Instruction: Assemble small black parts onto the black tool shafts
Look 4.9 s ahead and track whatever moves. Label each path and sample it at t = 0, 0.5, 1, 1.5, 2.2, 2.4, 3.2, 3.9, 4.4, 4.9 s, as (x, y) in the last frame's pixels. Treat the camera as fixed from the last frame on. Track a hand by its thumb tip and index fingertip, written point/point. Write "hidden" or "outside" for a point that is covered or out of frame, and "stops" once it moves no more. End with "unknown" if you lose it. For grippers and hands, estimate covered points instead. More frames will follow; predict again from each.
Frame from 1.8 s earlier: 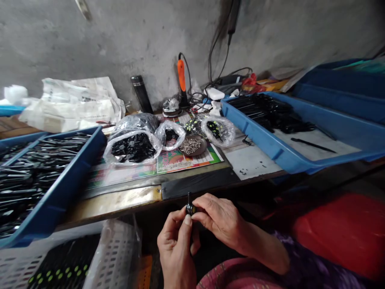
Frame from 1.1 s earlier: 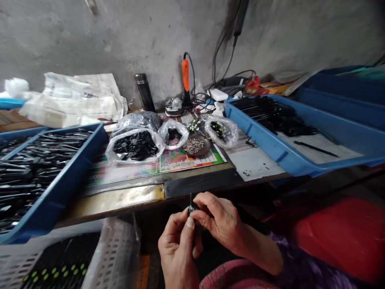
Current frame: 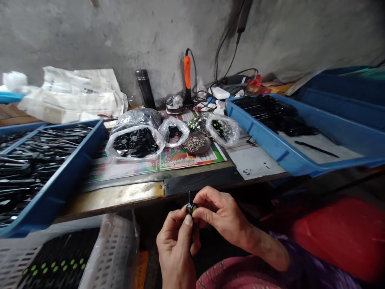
left hand: (192, 215)/(190, 214) (197, 221)/(197, 218) (195, 220)/(192, 214) (193, 216)/(189, 214) (193, 217)/(190, 215) (192, 219)/(189, 217) (194, 223)/(190, 219) stops
right hand: (191, 212)/(198, 209) (195, 221)/(202, 198) (193, 214)/(205, 197) (196, 214)/(197, 209) (193, 202)/(196, 205) (187, 218)/(186, 188) (191, 206)/(190, 183) (191, 220)/(201, 218) (188, 220)/(198, 214) (190, 220)/(196, 217)

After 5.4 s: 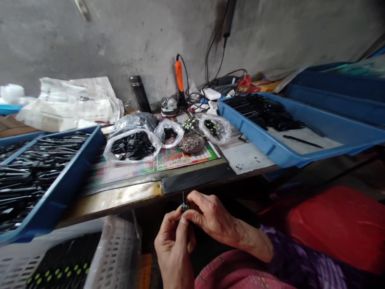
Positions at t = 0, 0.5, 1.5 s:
black compass-like tool with green dot: (185, 207) (183, 206) (146, 226)
left hand: (186, 216)/(184, 215) (187, 216)/(185, 215) (148, 238)/(148, 223)

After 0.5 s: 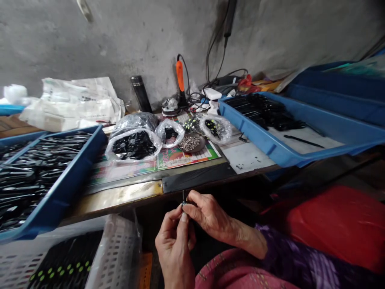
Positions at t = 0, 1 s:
black compass-like tool with green dot: (184, 205) (147, 224)
left hand: (188, 214)/(186, 213) (149, 236)/(149, 222)

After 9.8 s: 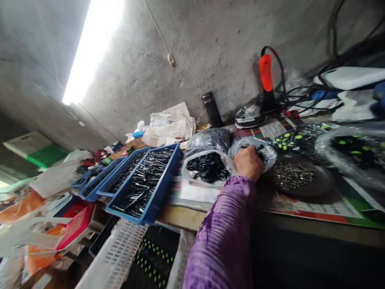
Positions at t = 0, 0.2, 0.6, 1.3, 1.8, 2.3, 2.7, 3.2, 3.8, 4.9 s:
long black tool shaft: hidden hidden outside (335, 242) (331, 266) (320, 286) outside outside outside outside
black tool shaft with metal tip: hidden (256, 151) (251, 151) (295, 241) (289, 268) (279, 275) (282, 280) (283, 282) (280, 279) outside
small black disc: hidden hidden hidden (313, 229) (277, 244) (274, 252) (280, 256) (281, 256) (277, 255) outside

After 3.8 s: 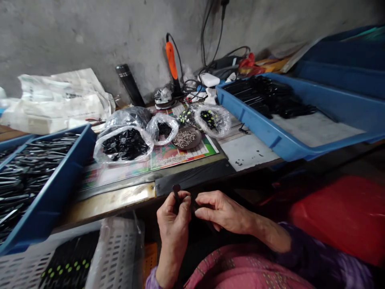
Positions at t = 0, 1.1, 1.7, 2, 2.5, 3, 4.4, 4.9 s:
long black tool shaft: (200, 207) (202, 205) (202, 208) (202, 209) (201, 211) (202, 217) hidden hidden
black tool shaft with metal tip: (177, 201) (194, 210) (196, 217) (195, 216) (197, 217) hidden hidden hidden
small black disc: (176, 188) (193, 198) (194, 199) (193, 199) (194, 199) (196, 203) (160, 201) (158, 201)
left hand: (190, 197)/(190, 197) (197, 204)/(199, 208) (198, 204)/(200, 210) (195, 205)/(198, 211) (198, 205)/(200, 208) (200, 209)/(204, 216) (157, 203)/(166, 207) unknown
right hand: (195, 213)/(207, 218) (195, 212)/(191, 206) (195, 213)/(189, 204) (193, 214)/(189, 205) (194, 214)/(190, 207) (195, 203)/(199, 207) (145, 148)/(147, 146) (147, 144)/(146, 147)

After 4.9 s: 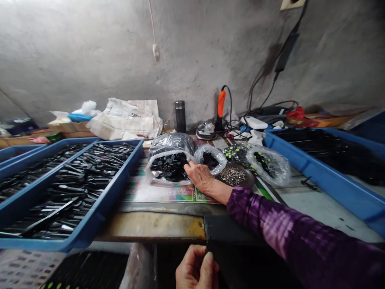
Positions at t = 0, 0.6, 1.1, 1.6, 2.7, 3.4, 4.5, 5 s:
black tool shaft with metal tip: hidden hidden (236, 285) outside outside outside hidden hidden
small black disc: (211, 247) (208, 246) (230, 253) (256, 266) hidden hidden hidden hidden
black round cap with stem: hidden (206, 184) (245, 248) (271, 254) (277, 277) (283, 288) (269, 265) (242, 242)
right hand: (190, 170)/(187, 172) (209, 186)/(203, 186) (247, 251)/(244, 251) (274, 245)/(264, 244) (282, 267)/(270, 266) (276, 271)/(278, 276) (271, 243)/(265, 249) (244, 188)/(239, 180)

